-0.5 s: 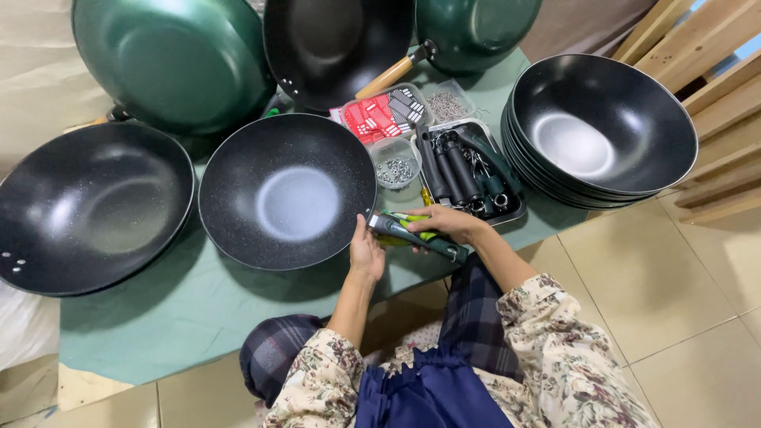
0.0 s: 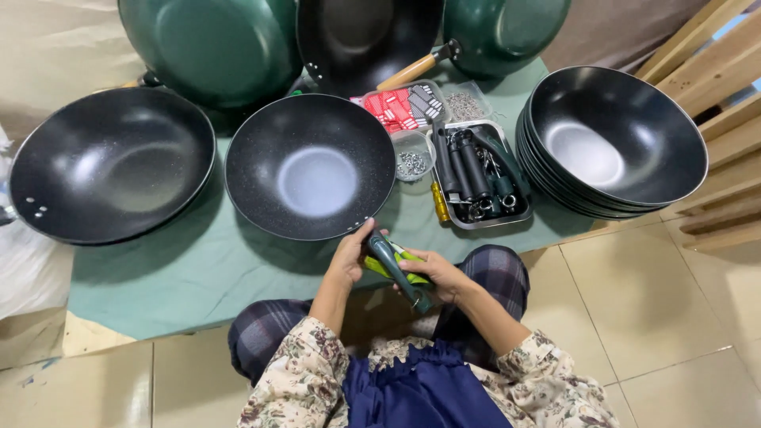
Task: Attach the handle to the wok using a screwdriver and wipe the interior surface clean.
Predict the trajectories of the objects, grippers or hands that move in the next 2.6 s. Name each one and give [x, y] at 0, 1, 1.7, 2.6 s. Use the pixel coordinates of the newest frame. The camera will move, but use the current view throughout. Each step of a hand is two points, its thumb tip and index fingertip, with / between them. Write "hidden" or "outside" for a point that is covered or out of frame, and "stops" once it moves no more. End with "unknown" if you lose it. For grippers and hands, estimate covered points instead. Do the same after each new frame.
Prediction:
black speckled wok with dark green handle: [310, 168] [320, 184] [317, 186] [327, 186]
green and yellow wiping cloth: [402, 265] [349, 228] [317, 212] [289, 220]
left hand: [373, 218]/[380, 230] [256, 262]/[253, 239] [253, 230]/[263, 259] [203, 220]/[216, 229]
right hand: [397, 266]/[390, 252] [351, 230]/[346, 209] [328, 218]/[308, 208] [300, 230]/[285, 223]

